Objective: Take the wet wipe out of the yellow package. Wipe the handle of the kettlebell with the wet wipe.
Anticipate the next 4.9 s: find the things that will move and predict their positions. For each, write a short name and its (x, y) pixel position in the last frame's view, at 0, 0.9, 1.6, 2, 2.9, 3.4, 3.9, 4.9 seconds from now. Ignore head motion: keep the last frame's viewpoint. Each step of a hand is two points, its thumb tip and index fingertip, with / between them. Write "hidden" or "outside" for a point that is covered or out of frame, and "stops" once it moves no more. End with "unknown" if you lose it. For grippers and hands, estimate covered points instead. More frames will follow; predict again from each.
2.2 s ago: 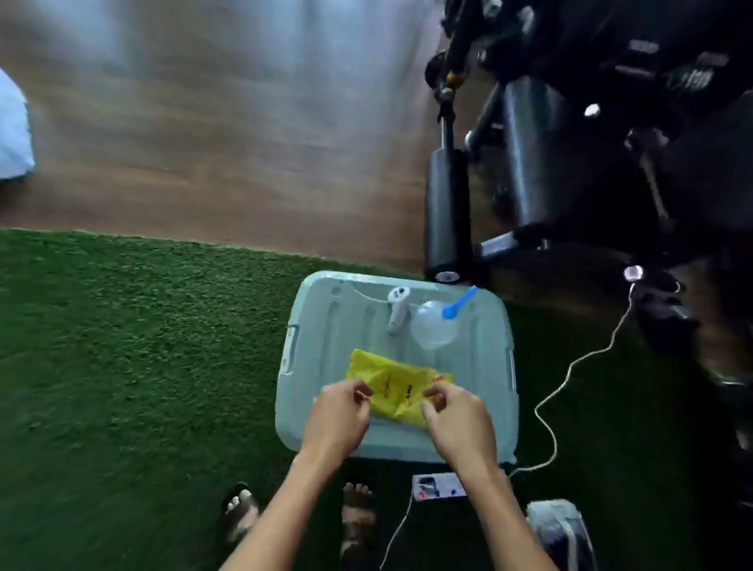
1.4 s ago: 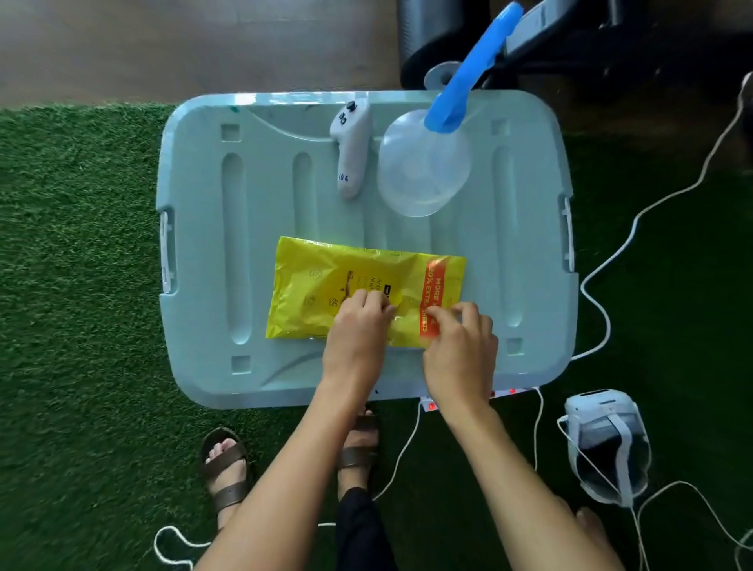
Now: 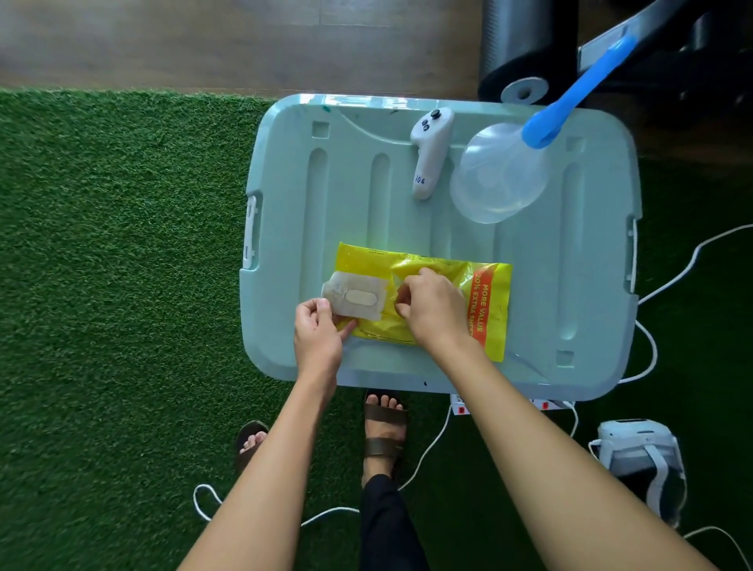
yellow wet wipe package: (419, 301) (421, 299) (419, 298) (262, 327) hidden hidden hidden hidden
white wet wipe: hidden (488, 301) (492, 288) (141, 242) outside outside outside outside
left hand: (317, 299)/(328, 303) (438, 337)/(444, 311) (438, 333)/(447, 297) (42, 357)/(28, 312) outside outside outside outside
right hand: (398, 298)/(400, 298) (487, 329)/(482, 314) (496, 301)/(491, 297) (151, 265)/(139, 233) outside outside outside outside

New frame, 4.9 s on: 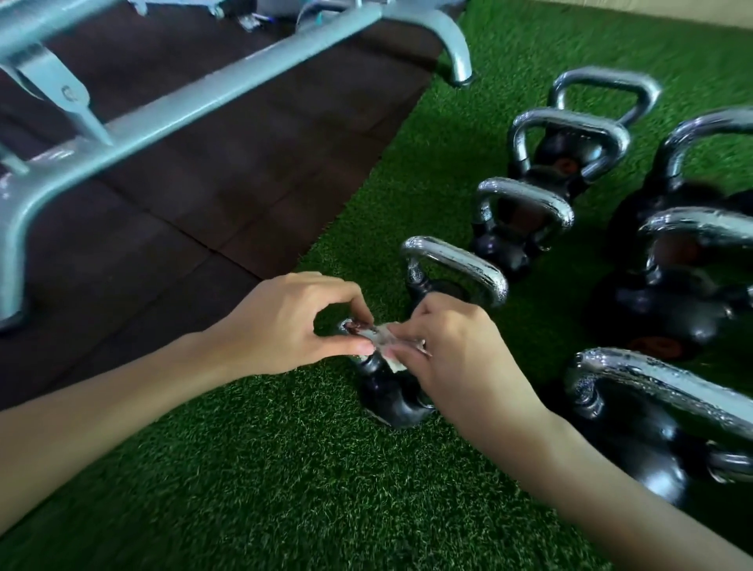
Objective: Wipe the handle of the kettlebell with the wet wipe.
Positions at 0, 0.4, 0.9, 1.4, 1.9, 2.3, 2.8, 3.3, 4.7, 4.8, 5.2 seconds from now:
white wet wipe: (387, 345) (393, 347) (400, 350) (417, 354) (436, 321) (403, 313) (387, 342) (333, 325) (390, 339) (405, 369) (409, 408)
smallest black kettlebell with chrome handle: (392, 374) (388, 375) (374, 366) (371, 363) (399, 381) (399, 381) (394, 379) (382, 376) (385, 374) (385, 372) (380, 367)
left hand: (373, 351)/(366, 326) (366, 343)/(371, 320) (320, 325)/(328, 305) (326, 325)/(333, 304) (403, 350)/(414, 296) (392, 323)/(402, 300) (394, 333)/(402, 318) (326, 337)/(334, 324) (388, 356)/(378, 336) (395, 384)/(388, 360) (397, 416)/(397, 392)
right hand: (385, 346)/(379, 333) (396, 358)/(390, 341) (404, 368)/(410, 342) (417, 374)/(427, 351) (445, 343)/(449, 323) (410, 321)/(399, 307) (426, 356)/(414, 329) (422, 361)/(413, 327) (409, 400)/(401, 341) (412, 403)/(400, 341) (423, 406)/(408, 339)

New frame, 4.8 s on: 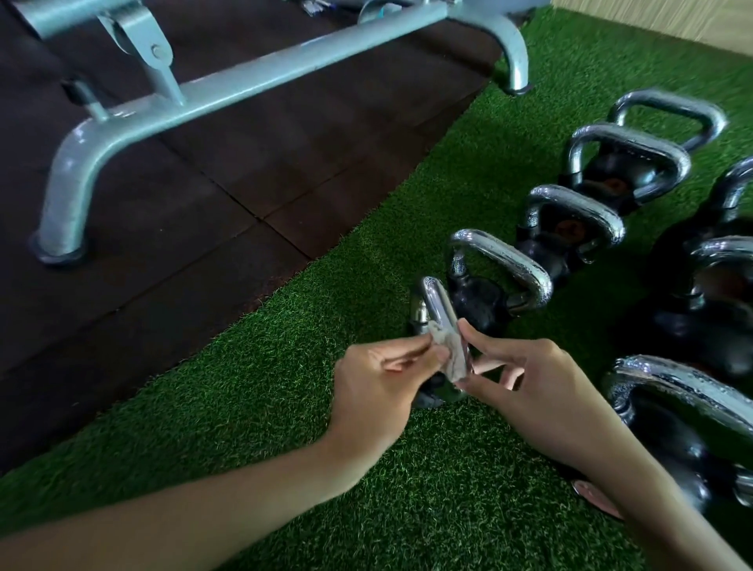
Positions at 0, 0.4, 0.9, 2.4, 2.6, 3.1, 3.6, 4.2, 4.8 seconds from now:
white wet wipe: (448, 350) (448, 386) (408, 340) (386, 313) (378, 289) (373, 356) (359, 375) (381, 398) (362, 379)
smallest black kettlebell with chrome handle: (433, 347) (429, 342) (433, 352) (394, 347) (389, 348) (377, 352) (368, 360) (369, 361) (367, 367)
left hand: (438, 361)/(431, 340) (437, 391)/(437, 370) (397, 352)/(400, 331) (378, 373)/(379, 272) (371, 374)/(372, 276) (359, 382)/(360, 278) (345, 393)/(347, 285) (347, 397)/(353, 282) (345, 407)/(355, 285)
right hand: (454, 380)/(449, 322) (463, 385)/(458, 321) (456, 388)/(466, 311) (394, 314)/(394, 303) (383, 292)/(380, 280) (381, 363)/(373, 344) (371, 375)/(359, 356) (384, 389)/(369, 380) (364, 375)/(352, 369)

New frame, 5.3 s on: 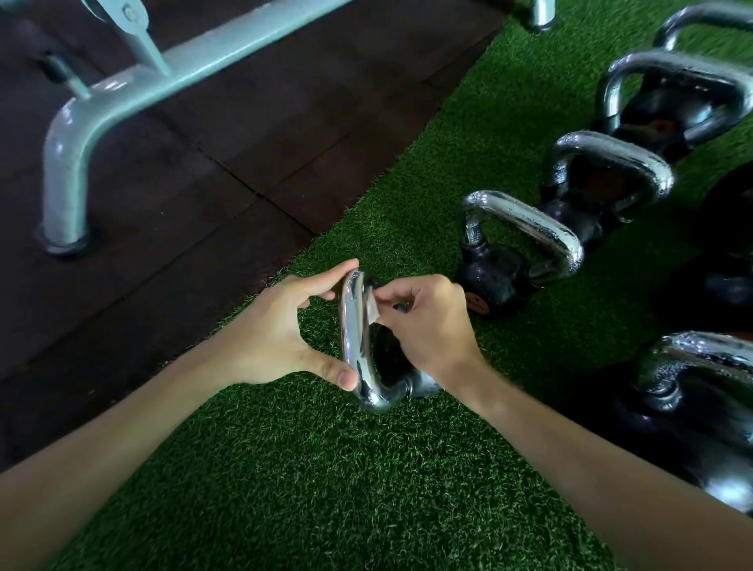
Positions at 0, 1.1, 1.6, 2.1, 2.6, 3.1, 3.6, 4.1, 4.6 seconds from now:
white wet wipe: (372, 306) (487, 347) (499, 350) (545, 307) (585, 177) (509, 196) (506, 195) (552, 222) (580, 240)
smallest black kettlebell with chrome handle: (379, 345) (438, 334) (434, 341) (430, 345) stops
left hand: (354, 387)/(360, 259) (448, 286)/(460, 248) (427, 305)/(412, 273) (433, 245)/(436, 225) (499, 206)/(513, 176) (485, 202)/(490, 191) (486, 199)/(490, 190) (486, 202)/(493, 194) (488, 202)/(495, 195)
right hand: (373, 302)/(365, 306) (478, 361)/(472, 325) (484, 376)/(488, 322) (543, 322)/(533, 289) (589, 185)/(584, 171) (509, 202)/(497, 194) (503, 202)/(500, 192) (553, 234)/(552, 221) (577, 252)/(591, 241)

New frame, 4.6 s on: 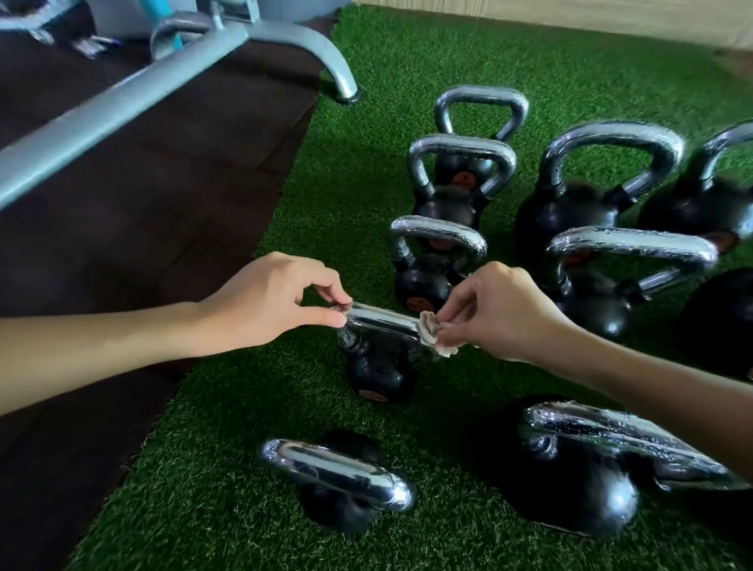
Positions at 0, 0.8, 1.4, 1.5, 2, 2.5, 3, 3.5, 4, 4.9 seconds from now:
white wet wipe: (434, 333) (447, 361) (422, 276) (404, 271) (359, 301) (327, 307) (328, 341) (354, 304) (352, 284) (389, 362)
small black kettlebell with chrome handle: (385, 352) (386, 352) (385, 354) (385, 354) (381, 354) (375, 355) (377, 357) (367, 340) (364, 341) (375, 336)
left hand: (344, 321)/(348, 311) (340, 324)/(345, 309) (377, 283)/(382, 270) (394, 273)/(407, 278) (362, 319)/(370, 293) (326, 314)/(334, 307) (331, 350)/(336, 336) (353, 315)/(360, 313) (356, 294)/(353, 288) (392, 369)/(389, 365)
right hand: (435, 345)/(442, 332) (454, 363)/(450, 359) (430, 280)/(429, 269) (407, 280)/(408, 267) (405, 351)/(402, 316) (410, 352)/(400, 311) (411, 352)/(405, 316) (376, 351)/(381, 349) (375, 352)/(379, 351) (399, 346)/(392, 347)

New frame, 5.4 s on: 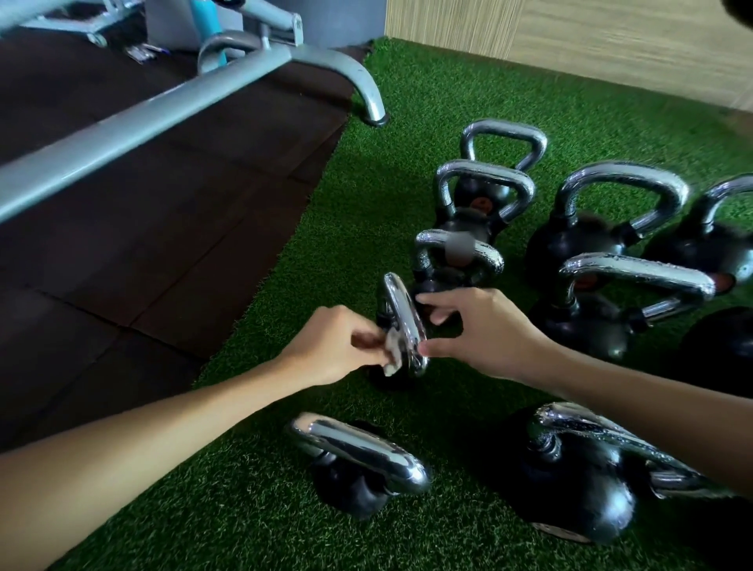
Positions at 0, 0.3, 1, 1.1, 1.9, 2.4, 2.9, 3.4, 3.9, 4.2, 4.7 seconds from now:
white wet wipe: (392, 351) (409, 295) (414, 294) (390, 299) (361, 319) (369, 351) (371, 361) (362, 362) (359, 344) (362, 312) (388, 311)
small black kettlebell with chrome handle: (400, 332) (401, 336) (384, 334) (382, 336) (364, 332) (360, 328) (358, 334) (354, 338) (360, 336) (368, 335) (385, 334)
left hand: (393, 359)/(397, 347) (404, 317)/(400, 293) (384, 345)/(368, 267) (371, 348)/(361, 267) (348, 334)/(346, 264) (347, 329)/(345, 264) (345, 340)/(343, 268) (338, 347)/(338, 268) (340, 350)/(341, 271) (350, 345)/(347, 268) (389, 345)/(363, 269)
right hand: (416, 348)/(415, 299) (405, 312)/(399, 293) (412, 295)/(418, 294) (390, 300)/(397, 302) (362, 319)/(358, 314) (366, 351)/(364, 347) (378, 352)/(381, 370) (355, 358)/(349, 357) (345, 336)/(343, 336) (356, 302)/(362, 312) (385, 305)/(389, 307)

